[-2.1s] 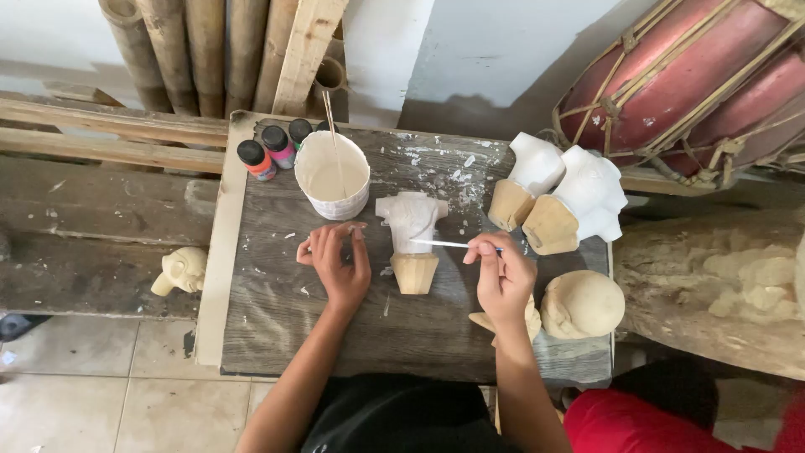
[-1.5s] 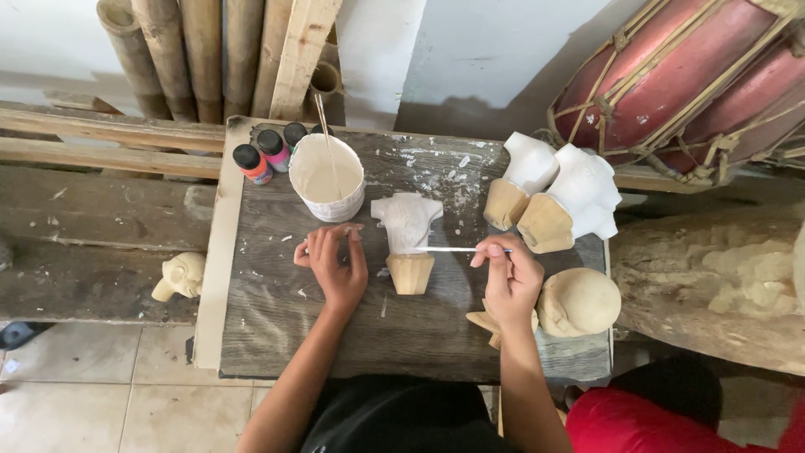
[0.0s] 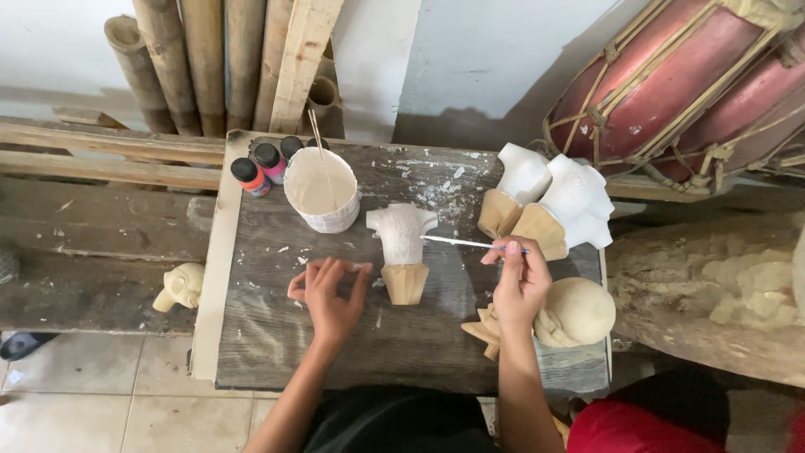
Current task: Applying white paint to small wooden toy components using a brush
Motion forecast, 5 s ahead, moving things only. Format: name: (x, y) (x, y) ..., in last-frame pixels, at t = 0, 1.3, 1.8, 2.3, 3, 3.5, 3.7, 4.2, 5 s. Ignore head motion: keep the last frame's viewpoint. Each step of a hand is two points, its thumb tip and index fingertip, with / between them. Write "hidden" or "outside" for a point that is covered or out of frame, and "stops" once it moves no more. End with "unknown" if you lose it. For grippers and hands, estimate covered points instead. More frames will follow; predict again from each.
thin paintbrush with white and blue handle: (473, 244) (482, 244) (479, 246) (468, 234) (441, 201) stops
left hand: (369, 271)/(357, 275) (368, 260)/(363, 261) (367, 260)/(363, 260) (370, 265)/(362, 274) (364, 248)/(360, 255) stops
right hand: (515, 242)/(496, 245) (527, 243)/(507, 247) (524, 245)/(503, 248) (505, 233)/(486, 237) (482, 189)/(467, 198) stops

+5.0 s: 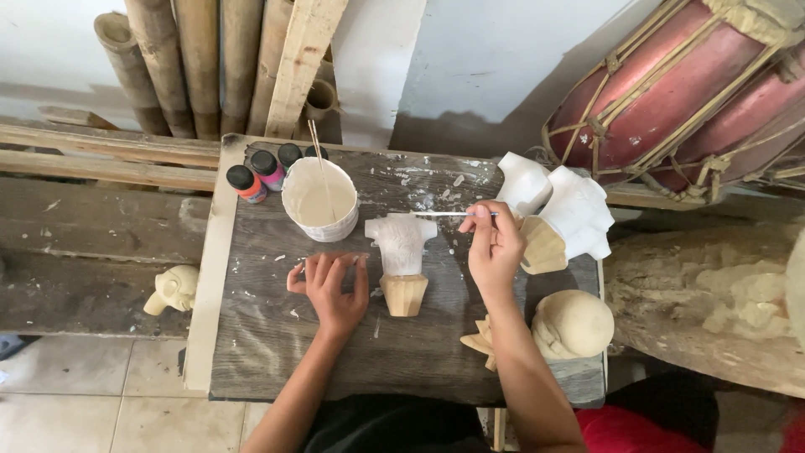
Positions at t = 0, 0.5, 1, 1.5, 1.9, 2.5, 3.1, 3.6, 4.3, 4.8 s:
thin paintbrush with white and blue handle: (443, 214) (437, 214) (432, 210) (419, 206) (420, 205) (433, 208) (454, 213) (471, 236) stops
right hand: (486, 206)/(471, 212) (475, 205)/(459, 212) (460, 198)/(446, 208) (434, 192)/(425, 204) (439, 189)/(429, 202) (455, 194)/(444, 206) (480, 201)/(466, 210) (497, 229)/(484, 236) (496, 230)/(482, 236) (492, 228)/(478, 231)

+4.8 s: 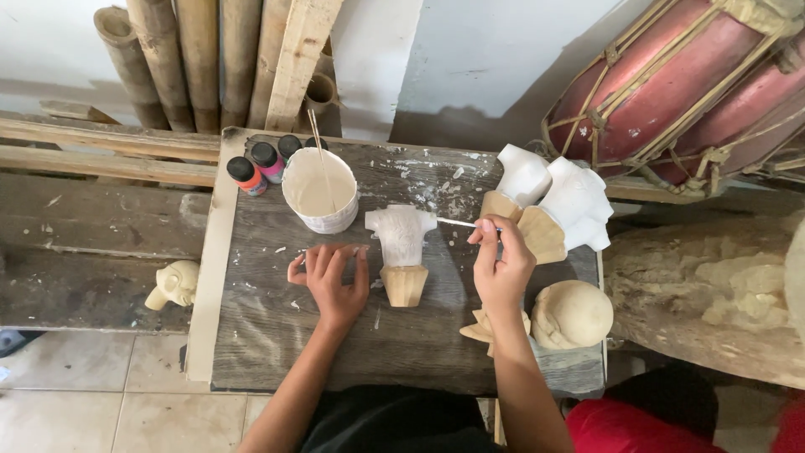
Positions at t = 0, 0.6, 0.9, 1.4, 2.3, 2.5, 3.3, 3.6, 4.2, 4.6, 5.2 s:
thin paintbrush with white and blue handle: (468, 224) (467, 222) (468, 227) (473, 227) (487, 233) (488, 234) (484, 234) (480, 236) (477, 235) (478, 236) (453, 240)
left hand: (363, 250)/(359, 257) (363, 250)/(359, 257) (362, 250)/(360, 257) (366, 252)/(362, 257) (363, 248)/(360, 249) (363, 249)/(359, 254) (359, 250)/(357, 251) (361, 251)/(358, 253) (364, 252)/(362, 253) (361, 257)/(359, 268) (396, 294)/(354, 255)
right hand: (492, 219)/(477, 223) (492, 218)/(477, 224) (493, 220)/(478, 225) (495, 220)/(480, 226) (533, 246)/(513, 245) (532, 246)/(511, 244) (527, 246)/(508, 244) (524, 245)/(503, 244) (524, 245)/(504, 243) (519, 248)/(501, 244) (489, 274)/(478, 261)

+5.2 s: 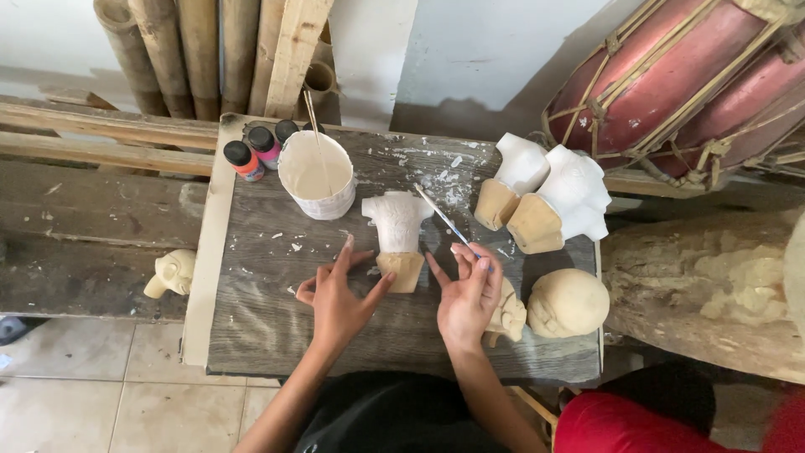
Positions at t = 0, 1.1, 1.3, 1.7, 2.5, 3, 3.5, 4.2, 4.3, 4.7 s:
thin paintbrush with white and blue handle: (450, 225) (453, 218) (453, 218) (466, 216) (469, 200) (471, 203) (499, 205) (502, 212) (502, 211) (510, 213)
left hand: (392, 278)/(352, 240) (412, 287)/(347, 240) (415, 291)/(342, 238) (416, 294)/(341, 235) (401, 282)/(345, 224) (399, 280)/(343, 223) (397, 276)/(348, 220) (404, 276)/(342, 218) (404, 277)/(340, 219) (395, 288)/(330, 228)
right hand: (486, 259)/(475, 247) (488, 260)/(477, 247) (490, 262)/(479, 249) (497, 260)/(487, 248) (502, 250)/(492, 237) (505, 257)/(496, 241) (530, 263)/(522, 245) (538, 268)/(527, 251) (538, 268)/(527, 250) (497, 255)/(530, 241)

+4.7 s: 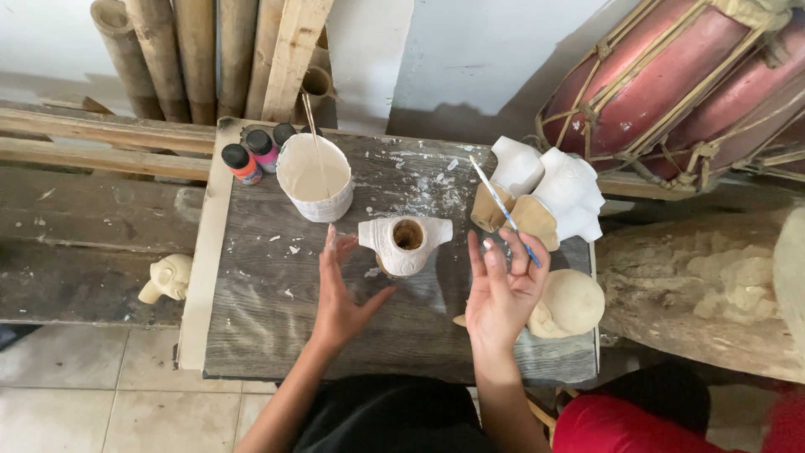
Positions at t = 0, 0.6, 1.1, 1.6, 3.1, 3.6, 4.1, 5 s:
thin paintbrush with white and blue handle: (506, 211) (497, 214) (498, 208) (487, 218) (470, 221) (470, 220) (474, 218) (469, 211)
left hand: (393, 288)/(327, 228) (369, 287)/(310, 252) (436, 266)/(429, 251) (438, 258)/(429, 257) stops
right hand: (493, 253)/(525, 239) (476, 256)/(525, 241) (476, 255)/(519, 237) (451, 271)/(499, 254) (445, 268)/(483, 251) (448, 269)/(488, 252) (451, 264)/(491, 249) (458, 260)/(493, 238)

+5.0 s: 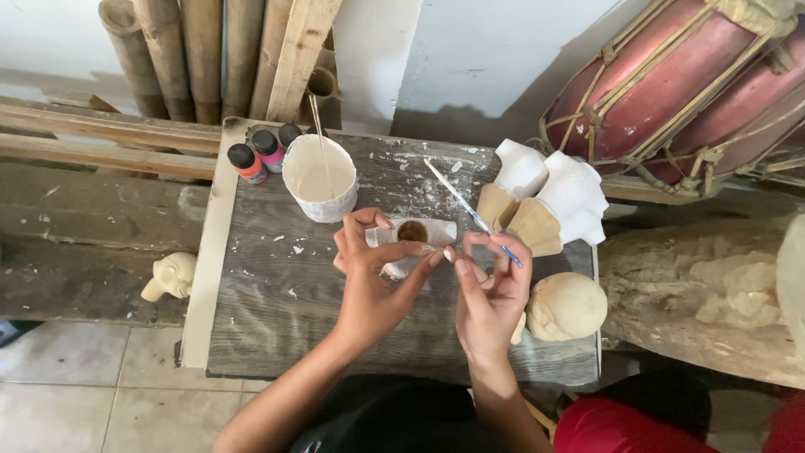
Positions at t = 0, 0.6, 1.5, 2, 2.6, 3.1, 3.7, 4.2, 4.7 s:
thin paintbrush with white and blue handle: (473, 213) (472, 215) (470, 222) (470, 214) (481, 220) (478, 221) (465, 228) (427, 173) (328, 169)
left hand: (439, 258)/(429, 255) (439, 255)/(428, 258) (444, 265)/(424, 263) (444, 264)/(432, 263) (438, 263)/(432, 255) (442, 264)/(432, 259) (421, 258)/(415, 261) (337, 228)/(341, 224) (336, 223)/(306, 195)
right hand: (461, 262)/(497, 240) (459, 265)/(493, 243) (446, 279)/(488, 259) (462, 268)/(495, 241) (464, 276)/(499, 252) (465, 283)/(494, 256) (455, 282)/(475, 258) (465, 177)/(437, 173) (332, 164)/(335, 165)

